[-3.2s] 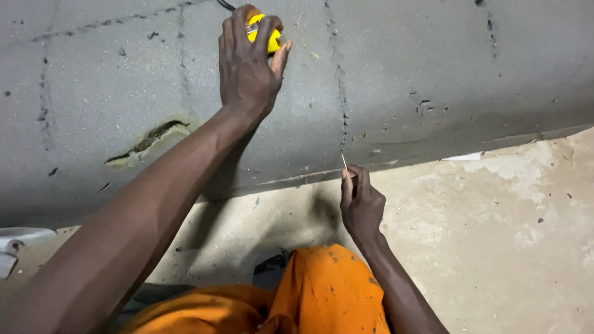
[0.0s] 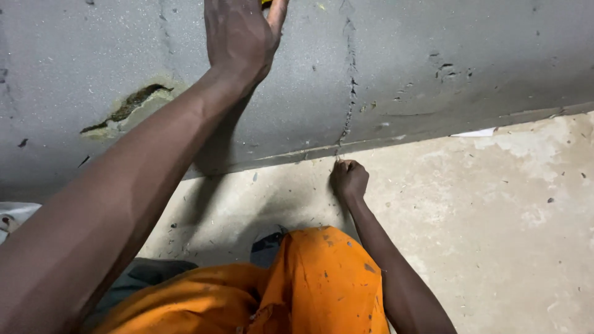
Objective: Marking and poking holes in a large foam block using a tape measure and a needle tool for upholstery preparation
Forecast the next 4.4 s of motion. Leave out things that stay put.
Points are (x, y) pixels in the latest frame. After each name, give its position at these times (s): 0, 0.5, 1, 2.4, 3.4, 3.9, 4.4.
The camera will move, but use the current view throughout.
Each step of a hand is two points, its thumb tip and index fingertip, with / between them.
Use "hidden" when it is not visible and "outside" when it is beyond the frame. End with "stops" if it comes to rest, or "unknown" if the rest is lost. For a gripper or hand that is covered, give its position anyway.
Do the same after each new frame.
yellow tape measure: (265, 3) outside outside outside outside (281, 5) (357, 71)
thin wooden needle tool: (338, 158) (336, 153) (345, 123) (330, 154) (343, 29) (384, 68) (392, 49)
left hand: outside outside outside outside outside (312, 9)/outside (377, 96)/(351, 51)
right hand: (342, 158)/(339, 172) (341, 154)/(337, 167) (352, 130)/(344, 134) (334, 154)/(331, 169) (346, 34)/(341, 32) (386, 94)/(362, 78) (380, 79)/(382, 78)

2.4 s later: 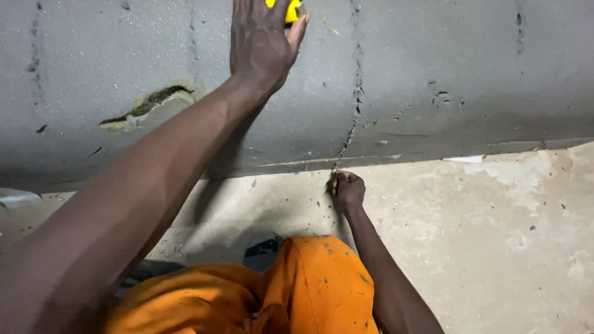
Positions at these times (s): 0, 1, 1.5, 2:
yellow tape measure: (285, 8) outside (311, 27) (375, 93)
thin wooden needle tool: (335, 169) (363, 54) (403, 92) (410, 75)
left hand: (306, 12)/outside (305, 14)/outside (338, 33)/(321, 10) (391, 117)/(370, 74)
right hand: (338, 170)/(334, 183) (366, 58)/(361, 56) (403, 115)/(382, 99) (397, 101)/(398, 101)

